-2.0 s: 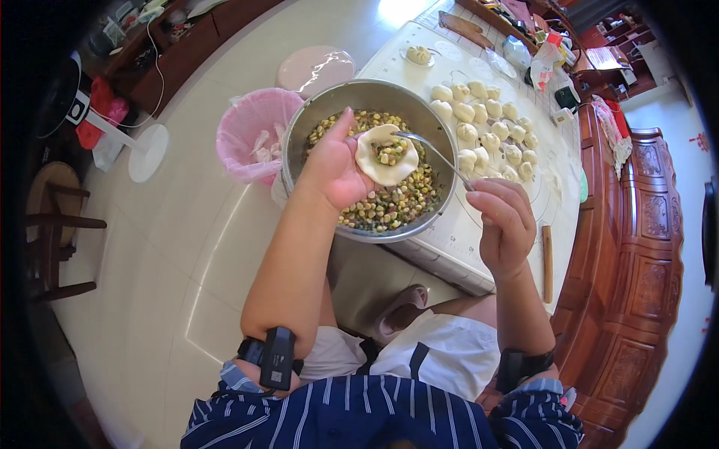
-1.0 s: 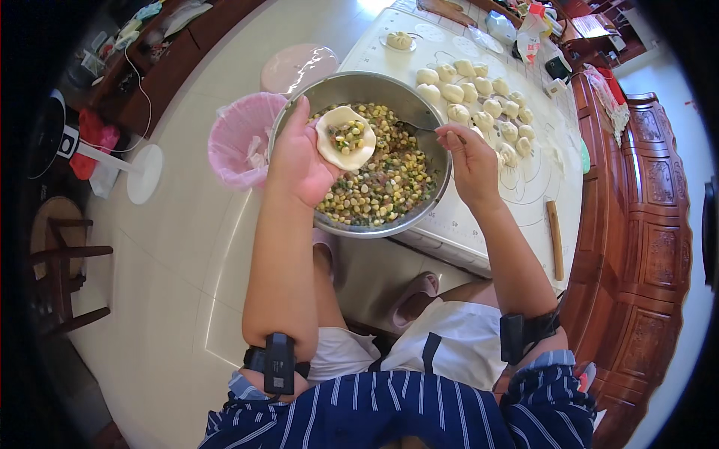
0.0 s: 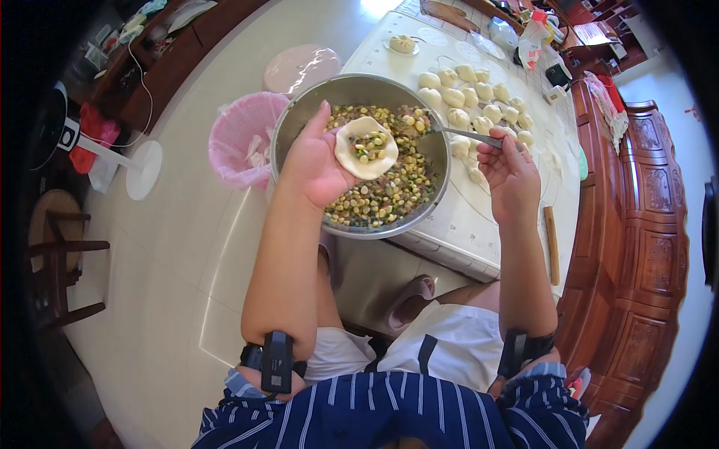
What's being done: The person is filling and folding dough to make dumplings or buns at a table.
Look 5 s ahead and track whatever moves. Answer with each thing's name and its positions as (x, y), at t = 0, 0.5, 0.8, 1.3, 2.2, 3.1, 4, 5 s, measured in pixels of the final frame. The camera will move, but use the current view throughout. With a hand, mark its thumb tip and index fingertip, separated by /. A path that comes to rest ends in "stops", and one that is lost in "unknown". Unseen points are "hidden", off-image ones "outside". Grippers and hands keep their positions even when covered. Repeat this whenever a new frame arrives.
metal spoon: (455, 131) (406, 159) (415, 148) (436, 140) (430, 146) (449, 147) (435, 151) (431, 155)
dough wrapper with corn filling (bun): (366, 147) (373, 149) (370, 148) (351, 144) (337, 142) (345, 145) (342, 144) (338, 142)
left hand: (324, 104)/(371, 116) (331, 107)/(380, 118) (327, 105)/(377, 117) (313, 104)/(358, 113) (297, 104)/(341, 113) (305, 105)/(349, 113) (301, 106)/(348, 116) (298, 105)/(342, 113)
right hand: (510, 138)/(491, 133) (441, 202)/(431, 193) (459, 199)/(454, 188) (478, 181)/(471, 172) (452, 136)/(445, 136) (481, 142)/(468, 143) (466, 142)/(454, 143) (468, 144)/(455, 148)

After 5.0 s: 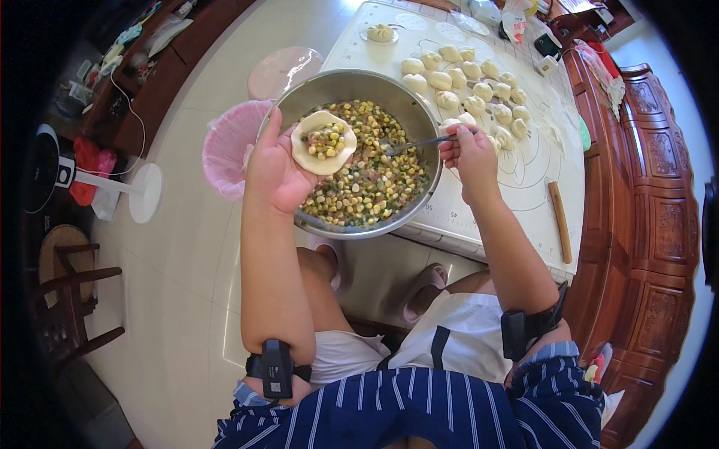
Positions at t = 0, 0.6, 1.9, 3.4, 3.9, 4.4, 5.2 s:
metal spoon: (422, 143) (422, 140) (403, 134) (353, 143) (372, 132) (411, 143) (430, 158)
dough wrapper with corn filling (bun): (324, 143) (325, 143) (353, 147) (339, 135) (331, 135) (329, 139) (337, 147)
left hand: (277, 111)/(324, 113) (276, 112)/(323, 112) (307, 109)/(360, 114) (293, 114)/(338, 106) (283, 111)/(330, 104) (283, 108)/(330, 109) (301, 116)/(338, 113)
right hand: (460, 127)/(447, 132) (451, 128)/(438, 130) (458, 180)/(453, 170) (384, 188)/(375, 171) (418, 166)/(410, 155) (435, 122)/(429, 127) (464, 155)/(470, 141)

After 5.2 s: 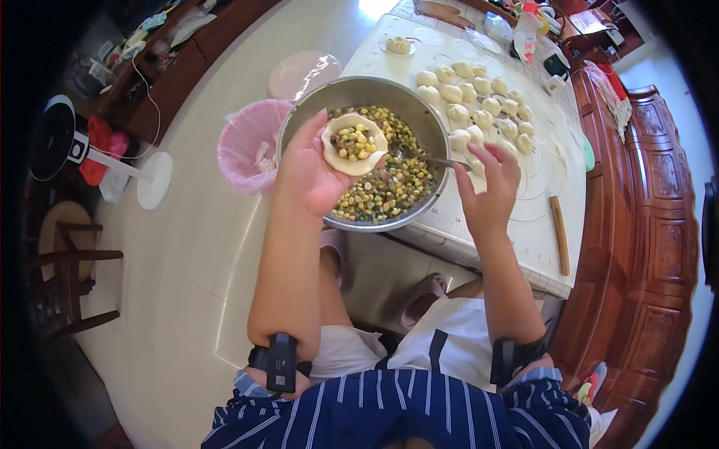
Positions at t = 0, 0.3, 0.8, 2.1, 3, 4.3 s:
dough wrapper with corn filling (bun): (354, 145) (414, 171) (417, 164) (404, 161) (398, 158) (396, 164)
left hand: (323, 113)/(357, 114) (380, 132)/(412, 135) (404, 142)/(417, 135) (412, 147)/(403, 133) (410, 155)/(400, 135) (403, 148)/(395, 135)
right hand: (470, 160)/(476, 147) (426, 209)/(433, 194) (433, 192)/(440, 186) (415, 180)/(441, 165) (416, 179)/(423, 173) (415, 177)/(420, 172)

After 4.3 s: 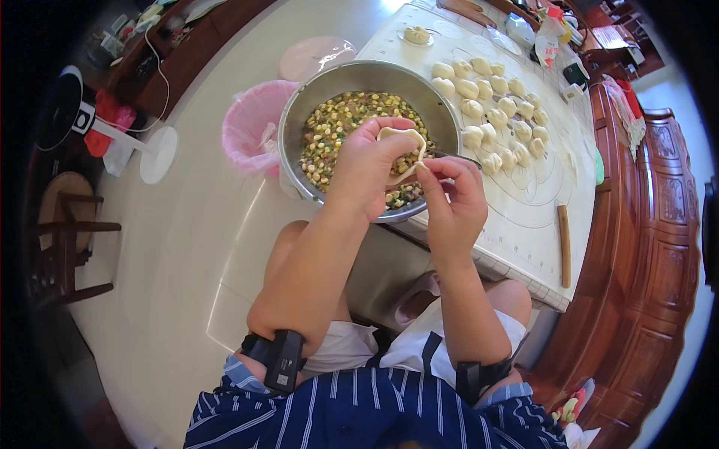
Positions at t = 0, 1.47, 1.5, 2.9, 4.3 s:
dough wrapper with corn filling (bun): (403, 154) (397, 169) (399, 166) (412, 166) (412, 151)
left hand: (412, 138)/(406, 123) (409, 146)/(408, 138) (406, 143)/(410, 138) (417, 150)/(423, 143) (418, 148)/(418, 136)
right hand: (422, 170)/(428, 164) (419, 177)/(427, 172) (422, 175)/(431, 171) (429, 180)/(445, 159) (423, 170)/(430, 163)

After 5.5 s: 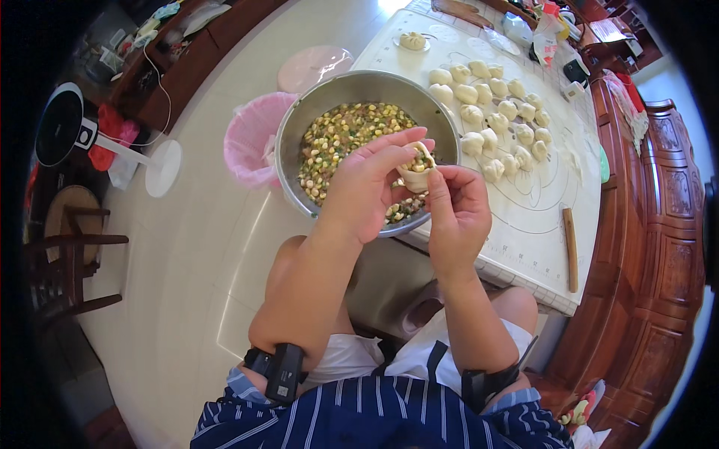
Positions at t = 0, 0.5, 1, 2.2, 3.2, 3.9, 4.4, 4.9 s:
left hand: (406, 148)/(421, 134) (406, 161)/(422, 153) (411, 177)/(422, 157) (406, 160)/(418, 152) (410, 163)/(422, 147) (407, 175)/(422, 157) (406, 158)/(410, 153) (401, 147)/(414, 136)
right hand: (435, 175)/(438, 172) (423, 183)/(429, 181) (421, 187)/(426, 185) (427, 178)/(429, 174) (413, 184)/(426, 165) (406, 194)/(418, 183) (415, 183)/(420, 172) (428, 176)/(432, 171)

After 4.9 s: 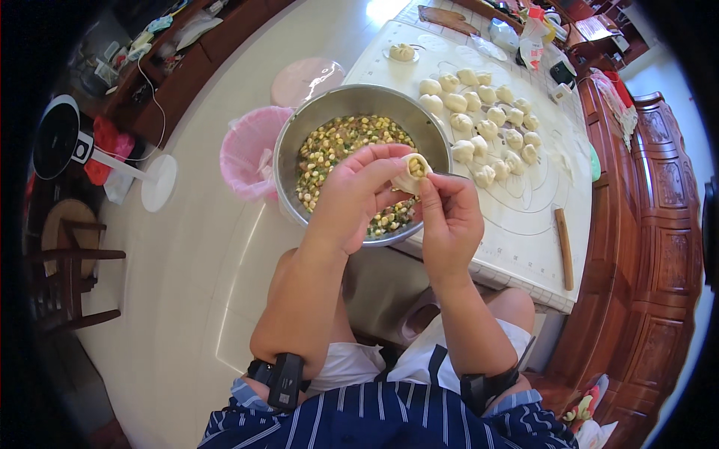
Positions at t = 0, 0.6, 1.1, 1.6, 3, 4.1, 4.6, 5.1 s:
dough wrapper with corn filling (bun): (412, 174) (407, 174) (396, 179) (403, 174) (392, 186) (391, 170) (388, 175) (384, 185)
left hand: (397, 159)/(408, 148) (407, 174)/(415, 157) (401, 174)/(407, 161) (393, 165)/(397, 153) (369, 136)/(406, 149) (352, 133)/(406, 138) (355, 125)/(411, 149) (357, 124)/(411, 156)
right hand: (423, 186)/(427, 181) (407, 192)/(420, 168) (400, 193)/(408, 180) (407, 186)/(414, 181) (403, 197)/(408, 183) (406, 168)/(404, 174) (401, 187)/(408, 177) (399, 203)/(408, 183)

